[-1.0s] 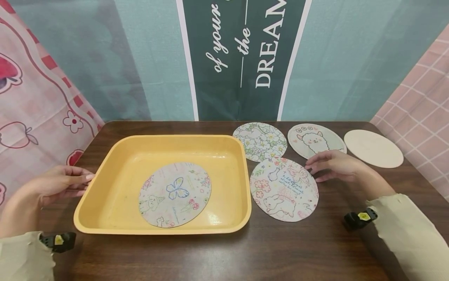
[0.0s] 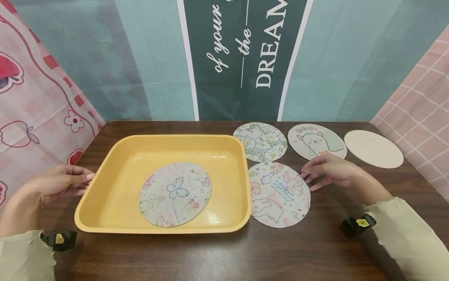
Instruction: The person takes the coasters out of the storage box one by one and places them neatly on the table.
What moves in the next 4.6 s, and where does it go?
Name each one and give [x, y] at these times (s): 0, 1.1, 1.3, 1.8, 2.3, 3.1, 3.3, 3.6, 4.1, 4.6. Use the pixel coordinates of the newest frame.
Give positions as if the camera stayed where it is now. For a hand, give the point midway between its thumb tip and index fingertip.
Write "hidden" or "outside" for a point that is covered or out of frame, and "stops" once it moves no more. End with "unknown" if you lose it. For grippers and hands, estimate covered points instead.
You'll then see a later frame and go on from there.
right hand: [310, 173] [301, 161] [298, 158] [289, 151] [281, 146] [264, 141] [261, 140] [257, 139] [247, 138] [239, 138]

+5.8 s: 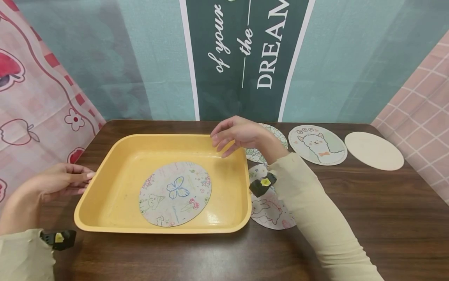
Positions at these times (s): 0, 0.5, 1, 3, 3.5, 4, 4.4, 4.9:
right hand: [216, 140] [208, 142] [200, 145] [201, 161] [200, 161] [199, 161] [199, 164] [199, 166]

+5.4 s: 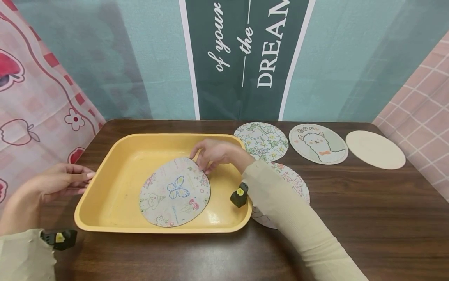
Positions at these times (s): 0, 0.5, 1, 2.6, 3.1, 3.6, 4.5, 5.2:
round coaster with blue butterfly: [175, 192] [175, 191] [176, 189] [204, 172] [215, 166] [231, 160] [248, 153] [261, 146]
right hand: [199, 165] [199, 164] [198, 161] [218, 145] [229, 139] [246, 134] [269, 127] [282, 116]

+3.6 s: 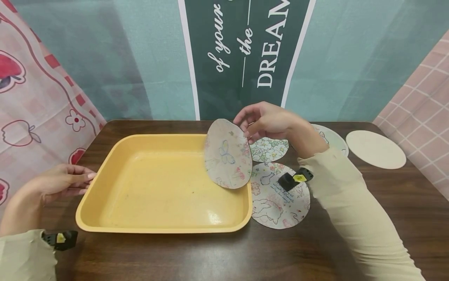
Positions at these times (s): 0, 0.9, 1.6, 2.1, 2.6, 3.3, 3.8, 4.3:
round coaster with blue butterfly: [228, 154] [246, 147] [258, 137] [268, 127] [282, 131] [303, 150] [315, 155] [323, 161]
right hand: [244, 129] [267, 122] [280, 109] [292, 97] [308, 102] [329, 124] [344, 131] [354, 139]

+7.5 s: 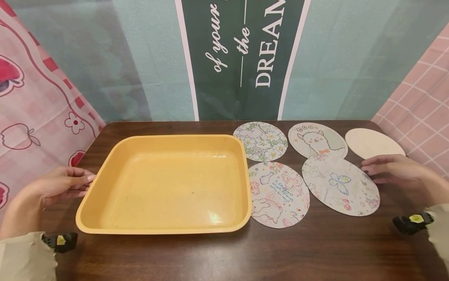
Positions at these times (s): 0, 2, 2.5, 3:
round coaster with blue butterfly: [341, 184] [345, 195] stops
right hand: [374, 170] [376, 175] [380, 176] unknown

